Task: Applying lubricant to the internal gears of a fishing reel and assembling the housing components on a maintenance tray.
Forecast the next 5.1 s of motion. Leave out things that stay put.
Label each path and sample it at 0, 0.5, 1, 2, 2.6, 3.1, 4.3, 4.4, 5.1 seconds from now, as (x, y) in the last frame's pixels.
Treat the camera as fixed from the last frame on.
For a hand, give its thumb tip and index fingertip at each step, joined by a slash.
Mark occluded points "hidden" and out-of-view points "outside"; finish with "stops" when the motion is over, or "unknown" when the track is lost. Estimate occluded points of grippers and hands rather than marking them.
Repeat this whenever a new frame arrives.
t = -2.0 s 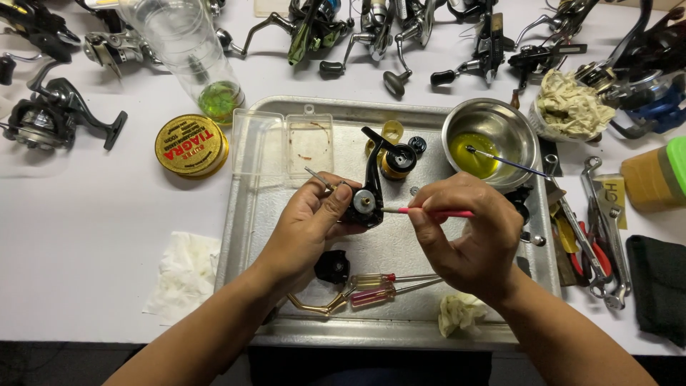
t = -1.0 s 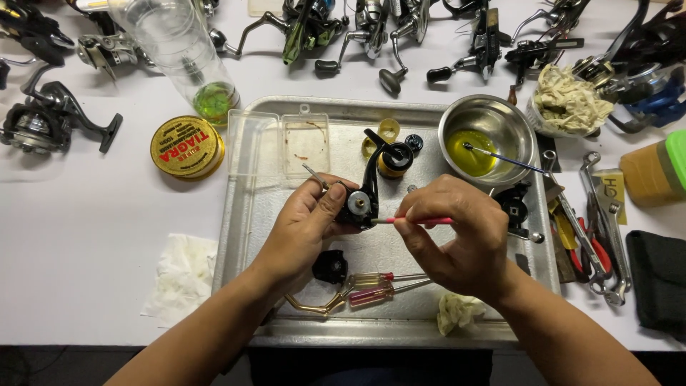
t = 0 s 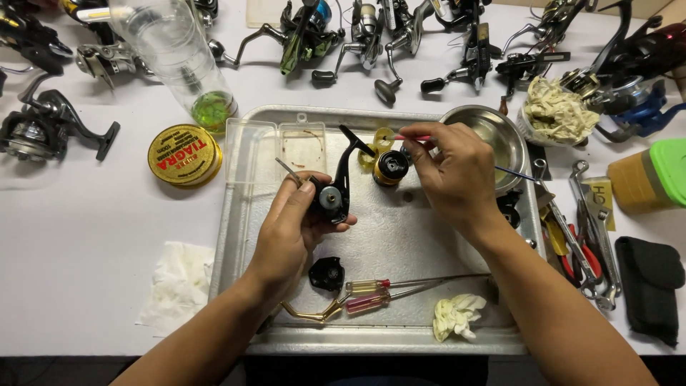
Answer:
black fishing reel body with exposed gear: (333, 195) (342, 198) (356, 207) (365, 210) (364, 211) (364, 209) (367, 210) (370, 213) (375, 225)
pink-handled brush: (413, 137) (475, 150) (422, 208) (424, 222) (433, 214) (415, 228) (430, 216) (440, 215) (458, 235)
left hand: (308, 186)/(327, 183) (322, 194)/(341, 187) (337, 205)/(355, 193) (345, 212)/(363, 197) (344, 210)/(363, 198) (346, 212)/(359, 200) (347, 210)/(364, 198) (355, 218)/(370, 201) (381, 251)/(384, 222)
right hand: (404, 142)/(404, 132) (468, 148)/(471, 142) (416, 203)/(419, 203) (416, 220)/(417, 219) (425, 213)/(430, 209) (408, 228)/(408, 227) (422, 217)/(426, 216) (433, 215)/(438, 210) (454, 237)/(459, 229)

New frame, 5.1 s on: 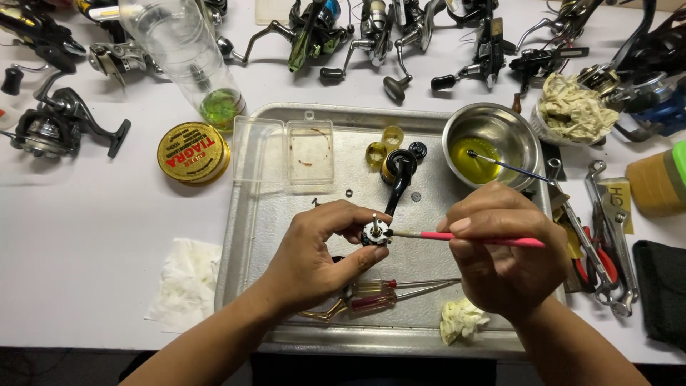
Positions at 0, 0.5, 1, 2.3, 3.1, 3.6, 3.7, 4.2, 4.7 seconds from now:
pink-handled brush: (464, 238) (449, 247) (452, 232) (476, 231) (440, 236) (449, 234) (444, 240) (429, 252) (422, 249)
left hand: (385, 252)/(389, 222) (386, 255)/(388, 227) (389, 259)/(395, 229) (365, 224)/(377, 207) (353, 210)/(374, 202) stops
right hand: (460, 240)/(465, 232) (441, 246)/(443, 240) (448, 231)/(447, 224) (473, 233)/(478, 224) (431, 234)/(436, 234) (442, 234)/(445, 229) (439, 237)/(444, 233) (419, 248)/(420, 245) (408, 246)/(410, 244)

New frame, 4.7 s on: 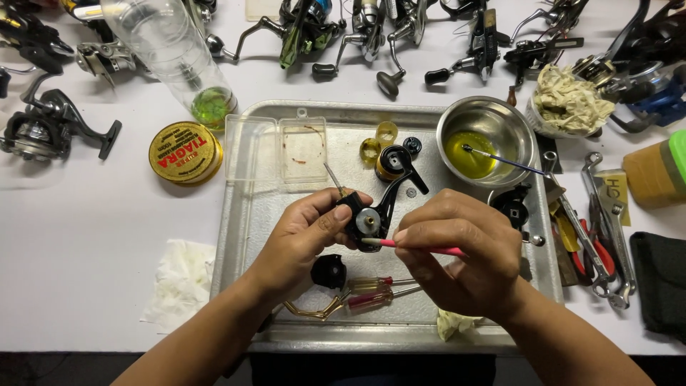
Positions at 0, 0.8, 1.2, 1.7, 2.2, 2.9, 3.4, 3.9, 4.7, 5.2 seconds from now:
black fishing reel body with exposed gear: (372, 216) (374, 220) (377, 224) (378, 225) (378, 226) (378, 227) (378, 225) (377, 225) (374, 224) (360, 223)
pink-handled brush: (415, 246) (440, 230) (453, 235) (446, 234) (448, 236) (443, 234) (421, 257) (419, 257) (426, 246) (464, 143)
left hand: (349, 210)/(371, 201) (352, 213)/(374, 205) (355, 217)/(378, 209) (353, 216)/(378, 209) (355, 217)/(379, 211) (357, 217)/(378, 212) (355, 216)/(377, 211) (357, 220)/(359, 219) (354, 216)/(352, 220) (350, 214)/(353, 213)
right hand: (401, 243)/(403, 240) (428, 223)/(432, 225) (442, 228)/(447, 225) (434, 228)/(437, 227) (432, 225)/(438, 227) (427, 226)/(432, 226) (411, 260)/(408, 252) (407, 259)/(406, 251) (416, 249)/(414, 241) (453, 151)/(452, 141)

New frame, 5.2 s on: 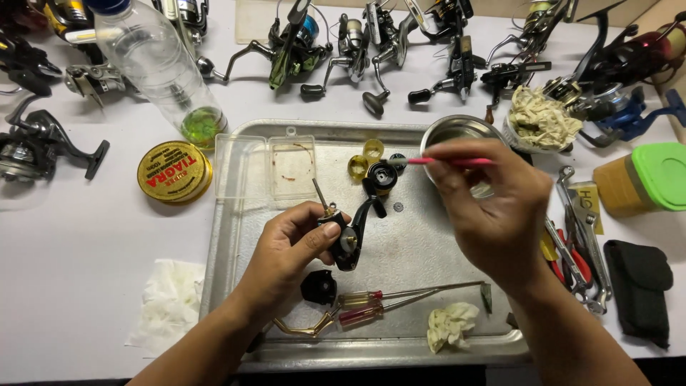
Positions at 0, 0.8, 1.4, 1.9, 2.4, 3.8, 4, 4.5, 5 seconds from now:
black fishing reel body with exposed gear: (347, 238) (338, 243) (359, 215) (366, 206) (363, 209) (366, 216) (366, 216) (366, 222) (366, 228)
pink-handled brush: (442, 161) (395, 135) (476, 175) (407, 225) (406, 237) (402, 250) (411, 247) (429, 234) (430, 228)
left hand: (337, 229)/(341, 228) (330, 226)/(344, 228) (340, 198)/(357, 201) (349, 190)/(362, 201) (345, 194)/(365, 201) (348, 202)/(365, 206) (347, 200)/(369, 205) (345, 203)/(372, 208) (347, 205)/(376, 209)
right hand: (432, 168)/(431, 159) (381, 141)/(379, 134) (478, 170)/(475, 166) (401, 229)/(400, 222) (399, 239)/(401, 236) (396, 256)/(396, 248) (404, 248)/(406, 241) (418, 234)/(420, 230) (422, 228)/(423, 224)

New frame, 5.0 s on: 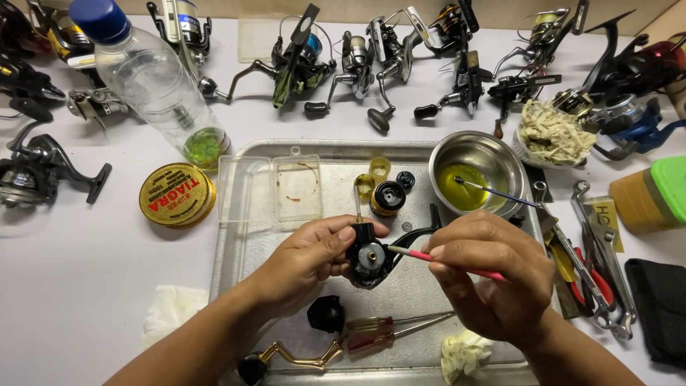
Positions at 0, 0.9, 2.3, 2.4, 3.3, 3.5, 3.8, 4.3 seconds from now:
black fishing reel body with exposed gear: (375, 254) (376, 257) (379, 255) (378, 255) (380, 270) (381, 270) (380, 267) (381, 262)
pink-handled brush: (446, 263) (451, 266) (439, 284) (438, 287) (438, 269) (437, 279) (422, 294) (422, 296)
left hand: (355, 231)/(384, 233) (358, 237)/(388, 237) (358, 236)/(383, 238) (356, 236)/(382, 236) (362, 246)/(390, 251) (365, 247)/(388, 256) (367, 248)/(369, 263) (365, 246)/(361, 259)
right hand: (438, 263)/(438, 258) (439, 265)/(442, 260) (424, 283)/(426, 276) (426, 287)/(427, 280) (428, 273)/(429, 266) (426, 282)/(426, 273) (414, 300)/(412, 288) (415, 301)/(413, 291)

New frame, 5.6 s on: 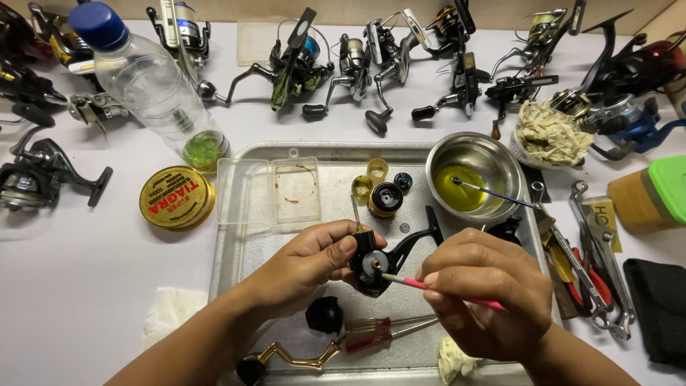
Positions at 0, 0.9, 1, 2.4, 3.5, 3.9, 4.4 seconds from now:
black fishing reel body with exposed gear: (378, 259) (380, 265) (378, 262) (377, 254) (381, 266) (382, 266) (362, 260)
pink-handled brush: (442, 291) (454, 283) (445, 294) (425, 301) (455, 261) (456, 263) (504, 219)
left hand: (355, 242)/(384, 244) (357, 246)/(386, 247) (354, 242)/(383, 245) (357, 240)/(363, 249) (359, 248)/(386, 248) (359, 248)/(385, 248) (341, 228)/(368, 242)
right hand: (432, 287)/(435, 279) (441, 281)/(444, 275) (433, 294)/(433, 288) (414, 303)/(415, 294) (444, 259)/(448, 256) (447, 260)/(451, 258) (510, 227)/(515, 214)

